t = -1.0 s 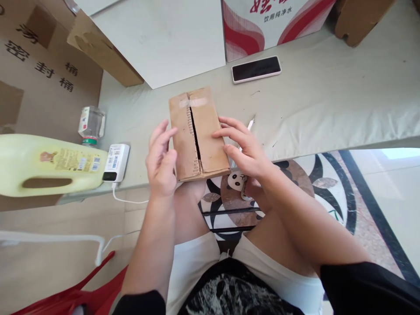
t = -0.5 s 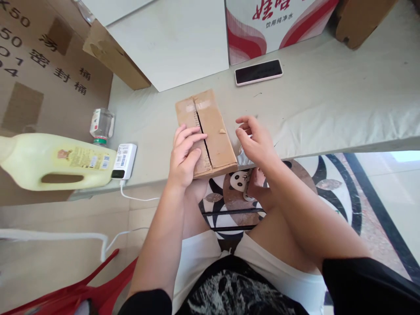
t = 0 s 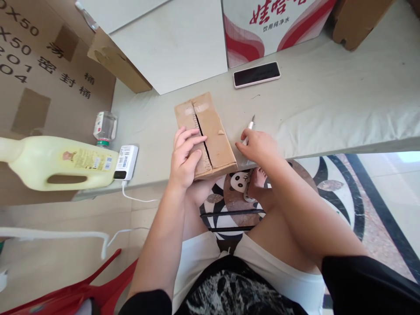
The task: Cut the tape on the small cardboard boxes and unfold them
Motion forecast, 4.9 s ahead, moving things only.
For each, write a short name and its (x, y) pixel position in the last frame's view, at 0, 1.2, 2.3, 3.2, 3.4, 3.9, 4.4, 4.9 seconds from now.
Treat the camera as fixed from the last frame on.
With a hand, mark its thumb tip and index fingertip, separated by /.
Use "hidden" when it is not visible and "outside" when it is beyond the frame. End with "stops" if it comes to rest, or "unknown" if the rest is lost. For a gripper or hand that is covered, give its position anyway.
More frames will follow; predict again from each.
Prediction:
small brown cardboard box: (205, 136) (224, 138) (222, 136) (224, 136) (224, 136) (225, 139) stops
white utility knife: (248, 132) (223, 125) (216, 129) (220, 132) (220, 132) (245, 115) (254, 113) (282, 86)
left hand: (198, 151)/(206, 140) (195, 116)/(197, 107) (197, 124)/(204, 122) (197, 125)/(204, 122) (197, 125)/(204, 121) (199, 122)/(205, 117) (204, 121)/(209, 121) (194, 124)/(193, 115)
right hand: (240, 144)/(242, 142) (237, 138)/(227, 124) (231, 146)/(220, 134) (230, 145)/(223, 139) (230, 145)/(222, 138) (256, 134)/(237, 122) (261, 127)/(243, 110) (268, 115)/(260, 94)

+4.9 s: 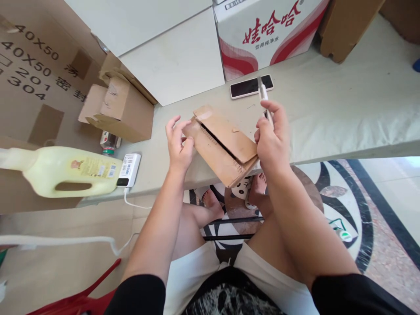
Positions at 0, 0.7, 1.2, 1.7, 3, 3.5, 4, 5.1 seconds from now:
small brown cardboard box: (222, 147) (216, 151) (196, 147) (186, 146) (193, 159) (186, 157) (193, 125) outside
white utility knife: (265, 101) (249, 124) stops
left hand: (192, 134)/(191, 125) (224, 186)/(201, 150) (172, 174)/(161, 168) (156, 168)/(166, 163) unknown
right hand: (259, 125)/(252, 106) (235, 135)/(231, 136) (233, 162)/(228, 163) (211, 162)/(206, 133) (232, 136)/(241, 147) (232, 134)/(230, 137) (235, 125)/(235, 129) (417, 136)/(416, 154)

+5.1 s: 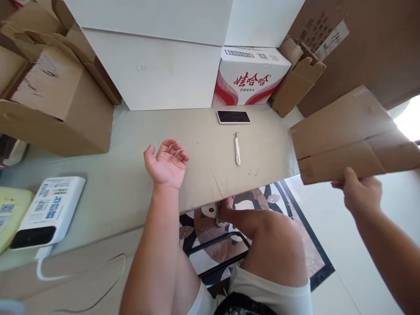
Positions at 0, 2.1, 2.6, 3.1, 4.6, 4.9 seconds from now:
small brown cardboard box: (56, 105) (56, 105) (56, 105) (56, 105) (36, 134) (72, 133)
left hand: (150, 142)/(171, 144) outside unknown
right hand: (339, 169)/(342, 178) outside unknown

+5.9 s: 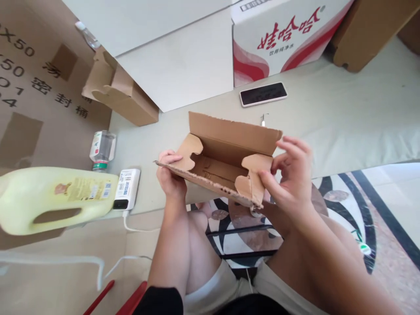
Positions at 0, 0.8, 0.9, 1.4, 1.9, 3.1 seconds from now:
white utility knife: (263, 122) (263, 122) (263, 122) (263, 122) (263, 122) (254, 151)
small brown cardboard box: (222, 162) (222, 172) (210, 163) (205, 138) (217, 142) (203, 161)
left hand: (162, 166)/(179, 161) (175, 162)/(184, 155) (162, 161)/(171, 152) (177, 150)/(199, 151) (198, 155)/(201, 159) (179, 162)/(183, 149)
right hand: (260, 169)/(273, 142) (265, 173)/(255, 156) (267, 164)/(257, 146) (237, 185)/(232, 155) (245, 172)/(239, 159) (258, 165)/(255, 152)

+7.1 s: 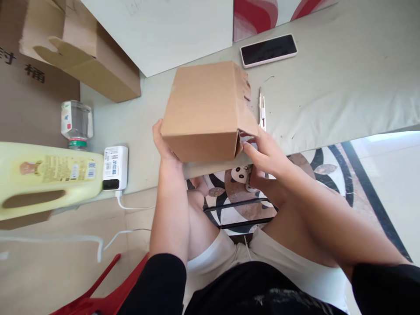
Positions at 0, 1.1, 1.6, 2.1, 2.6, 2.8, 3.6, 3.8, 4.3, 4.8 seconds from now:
small brown cardboard box: (207, 112) (220, 104) (216, 129) (200, 124) (212, 93) (223, 107) outside stops
small brown cardboard box: (89, 53) (89, 53) (89, 53) (89, 53) (89, 53) (89, 53) (89, 53) (89, 53) (89, 53) (98, 57)
right hand: (241, 143)/(234, 131) (269, 115)/(259, 114) (277, 114)/(264, 121) (273, 111)/(272, 110) (252, 131)/(259, 138) (252, 136)/(259, 143) unknown

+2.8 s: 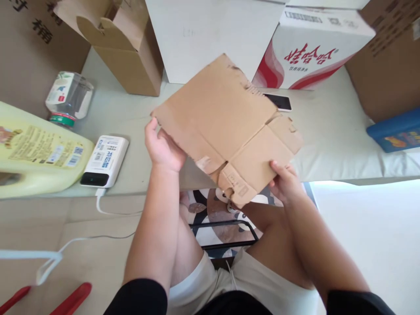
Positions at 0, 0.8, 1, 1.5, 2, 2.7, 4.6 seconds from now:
small brown cardboard box: (226, 129) (340, 76) stops
small brown cardboard box: (118, 48) (118, 48) (118, 48) (118, 48) (131, 51) (229, 155) (231, 150)
left hand: (155, 116)/(175, 117) (147, 117)/(171, 114) (140, 115)/(166, 113) (119, 128)/(136, 128) (109, 129)/(124, 130) (127, 120)/(150, 109) (179, 119)/(188, 122)

